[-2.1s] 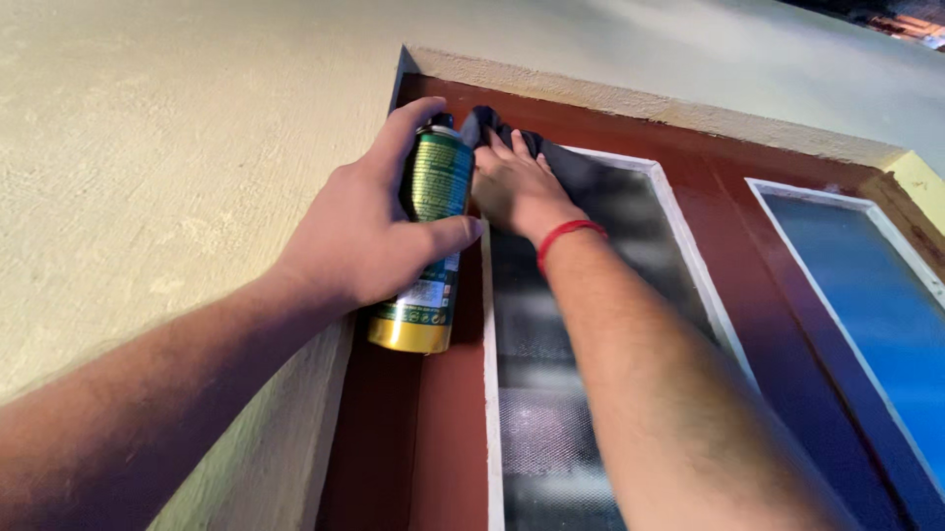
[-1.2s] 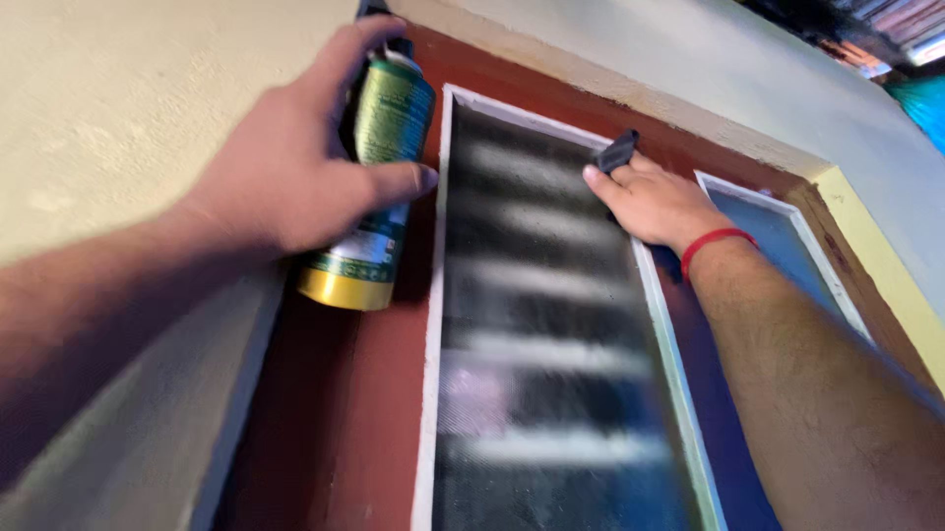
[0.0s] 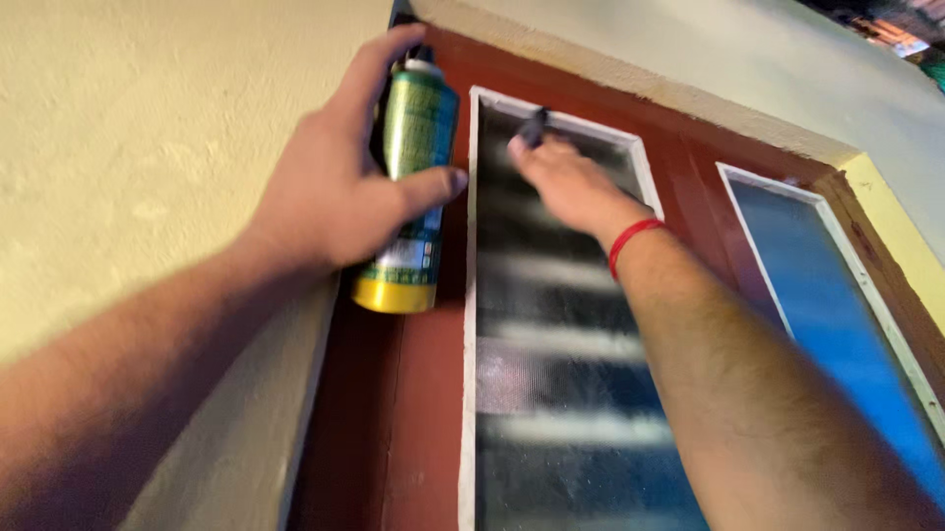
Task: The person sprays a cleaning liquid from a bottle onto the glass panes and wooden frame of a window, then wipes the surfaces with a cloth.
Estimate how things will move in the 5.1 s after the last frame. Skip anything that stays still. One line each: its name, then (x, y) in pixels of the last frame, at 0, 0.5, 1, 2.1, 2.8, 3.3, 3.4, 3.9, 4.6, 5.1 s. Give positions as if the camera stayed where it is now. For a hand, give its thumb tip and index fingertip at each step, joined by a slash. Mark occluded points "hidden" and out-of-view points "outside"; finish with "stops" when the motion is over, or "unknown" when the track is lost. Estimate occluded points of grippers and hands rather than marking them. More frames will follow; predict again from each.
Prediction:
green and yellow spray can: (409, 184) (403, 204) (397, 199) (404, 217) (390, 207) (391, 213) (390, 213) (390, 213) (392, 215) (385, 207)
dark cloth: (534, 130) (584, 149) (549, 144) (487, 115) (529, 236) hidden hidden hidden hidden (448, 160)
left hand: (452, 185)/(415, 31) (445, 206)/(418, 46) (439, 201)/(411, 44) (445, 194)/(423, 72) (428, 186)/(403, 62) (429, 195)/(403, 70) (428, 201)/(406, 73) (429, 192)/(405, 74) (429, 193)/(407, 81) (423, 188)/(393, 69)
right hand: (523, 167)/(516, 156) (525, 158)/(552, 144) (496, 165)/(506, 164) (441, 187)/(426, 132) (442, 263)/(428, 225) (477, 192)/(459, 137) (466, 192)/(450, 151) (422, 109)/(417, 123) (450, 156)/(441, 159) (449, 167)/(426, 161)

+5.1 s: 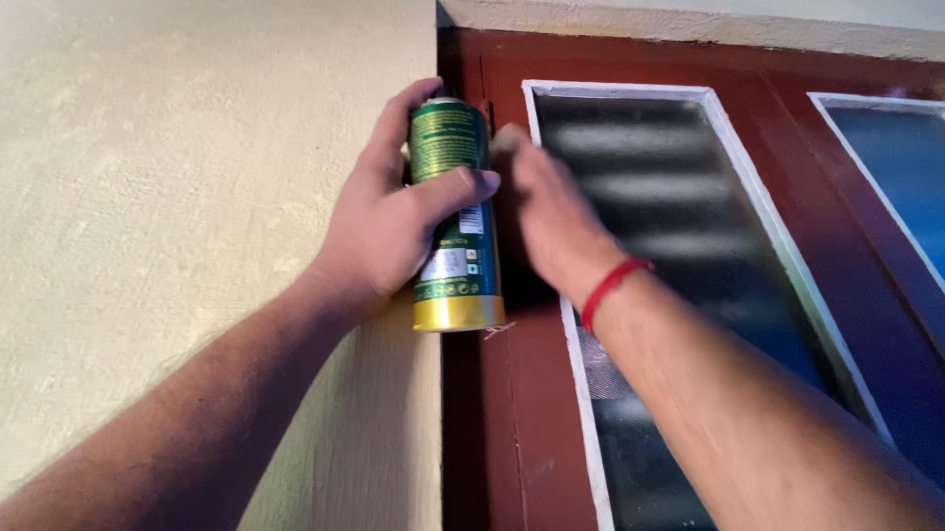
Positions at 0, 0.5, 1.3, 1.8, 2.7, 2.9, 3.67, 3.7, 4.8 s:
dark cloth: (502, 155) (495, 155) (504, 175) (508, 198) (518, 233) (503, 182) (514, 200) (511, 199) (597, 288)
right hand: (504, 162)/(481, 161) (495, 180)/(470, 161) (532, 181)/(510, 171) (508, 225)/(505, 209) (550, 229)/(515, 216) (523, 188)/(501, 177) (517, 197)/(508, 185) (514, 193)/(506, 179) (559, 243)/(556, 231)

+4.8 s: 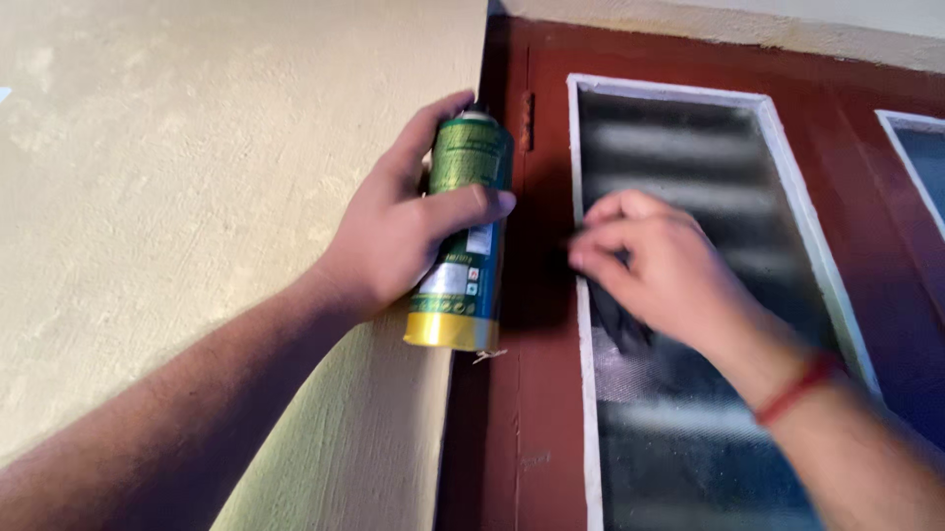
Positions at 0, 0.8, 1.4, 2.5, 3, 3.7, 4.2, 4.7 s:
green and yellow spray can: (462, 230) (486, 215) (488, 224) (506, 204) (510, 195) (496, 189) (490, 167) (488, 182)
dark cloth: (613, 302) (570, 207) (611, 305) (592, 93) (591, 97) (774, 164) (792, 204) (808, 196)
left hand: (501, 209)/(473, 95) (528, 204)/(501, 93) (524, 204)/(501, 100) (547, 187)/(522, 80) (552, 172)/(528, 69) (540, 170)/(511, 69) (528, 131)/(516, 50) (528, 153)/(509, 106)
right hand: (578, 254)/(576, 242) (573, 213)/(567, 195) (589, 253)/(586, 235) (612, 104)/(590, 98) (605, 115)/(592, 102) (766, 129)/(742, 127) (784, 165)/(761, 161) (798, 171)/(794, 155)

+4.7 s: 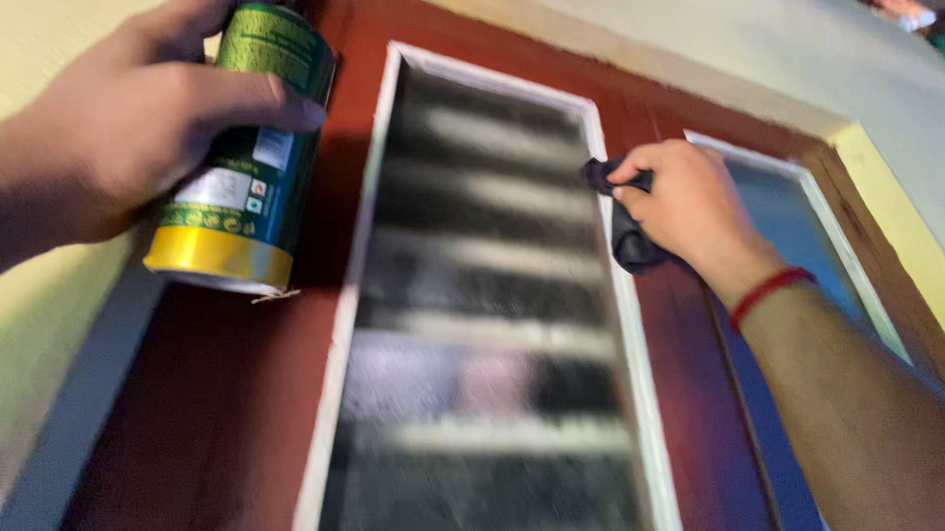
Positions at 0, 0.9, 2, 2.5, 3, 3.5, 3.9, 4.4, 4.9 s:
green and yellow spray can: (247, 148) (468, 358) (214, 249) (241, 231) (221, 223) (199, 241) (221, 238) (228, 214) (242, 218)
dark cloth: (628, 221) (666, 305) (561, 187) (572, 181) (559, 195) (590, 296) (567, 174) (535, 244) (488, 236)
left hand: (299, 117)/(290, 48) (533, 339)/(486, 225) (272, 240)/(243, 42) (295, 224)/(236, 31) (270, 200)/outside (259, 237)/(226, 20) (281, 234)/(260, 33) (279, 201)/(256, 10) (292, 208)/(267, 20)
right hand: (621, 195)/(621, 178) (651, 282)/(648, 266) (583, 197)/(566, 172) (588, 196)/(574, 170) (592, 211)/(566, 193) (595, 245)/(572, 227) (578, 194)/(558, 174) (569, 245)/(539, 233) (492, 259)/(499, 236)

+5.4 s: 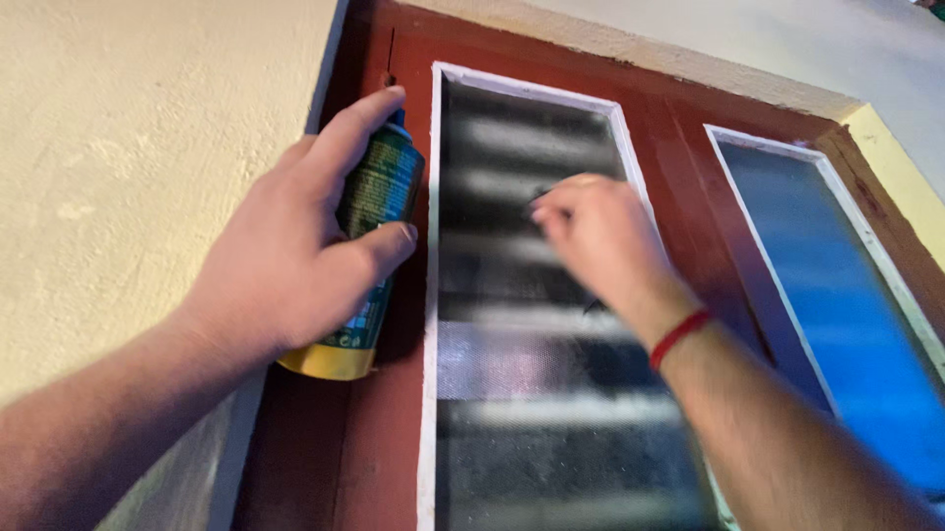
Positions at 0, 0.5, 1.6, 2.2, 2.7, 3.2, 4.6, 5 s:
dark cloth: (543, 207) (593, 217) (455, 206) (456, 206) (459, 213) (476, 273) (574, 247) (583, 255)
left hand: (403, 240)/(386, 86) (401, 248)/(388, 80) (386, 235)/(364, 64) (389, 235)/(362, 65) (386, 243)/(367, 82) (390, 242)/(368, 77) (396, 241)/(371, 88) (391, 239)/(370, 92)
right hand: (545, 216)/(544, 209) (561, 176)/(563, 167) (476, 224)/(442, 203) (471, 217)/(451, 203) (467, 227)/(445, 209) (487, 291)/(477, 278) (573, 255)/(566, 239) (581, 268)/(572, 254)

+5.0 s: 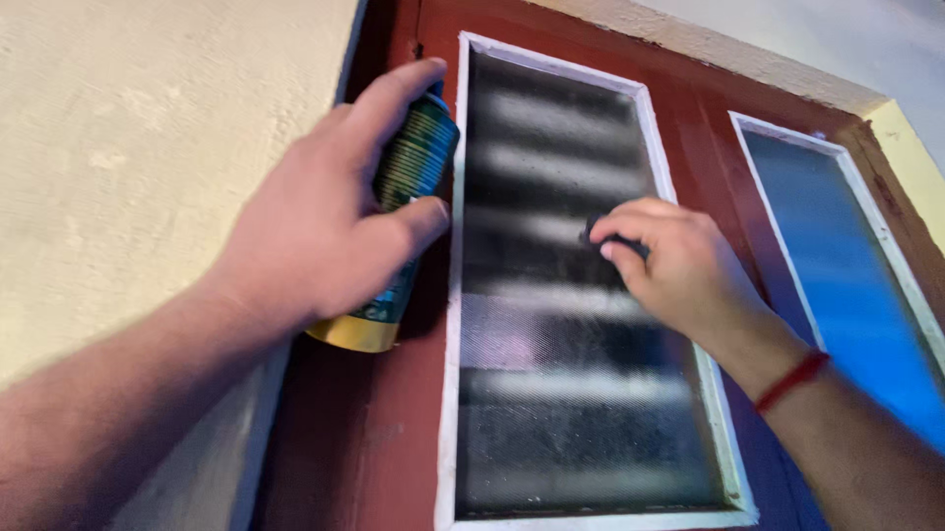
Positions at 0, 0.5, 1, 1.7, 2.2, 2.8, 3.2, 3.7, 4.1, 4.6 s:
green and yellow spray can: (390, 218) (390, 217) (396, 216) (402, 223) (396, 224) (393, 236) (395, 248) (405, 258) (399, 240) (415, 238)
dark cloth: (613, 240) (608, 184) (701, 228) (654, 196) (648, 255) (646, 253) (613, 300) (608, 294) (621, 345) (568, 338)
left hand: (434, 214)/(422, 58) (432, 215)/(426, 57) (438, 212)/(425, 61) (443, 222)/(429, 75) (436, 225)/(431, 77) (437, 232)/(450, 88) (440, 246)/(450, 110) (449, 263)/(456, 117) (442, 243)/(440, 102) (455, 241)/(461, 92)
right hand: (610, 253)/(602, 238) (606, 195)/(597, 175) (651, 230)/(627, 197) (643, 178)/(631, 158) (646, 237)/(635, 219) (644, 268)/(637, 255) (616, 304)/(615, 287) (608, 289)/(598, 282) (617, 365)/(596, 358) (578, 352)/(564, 332)

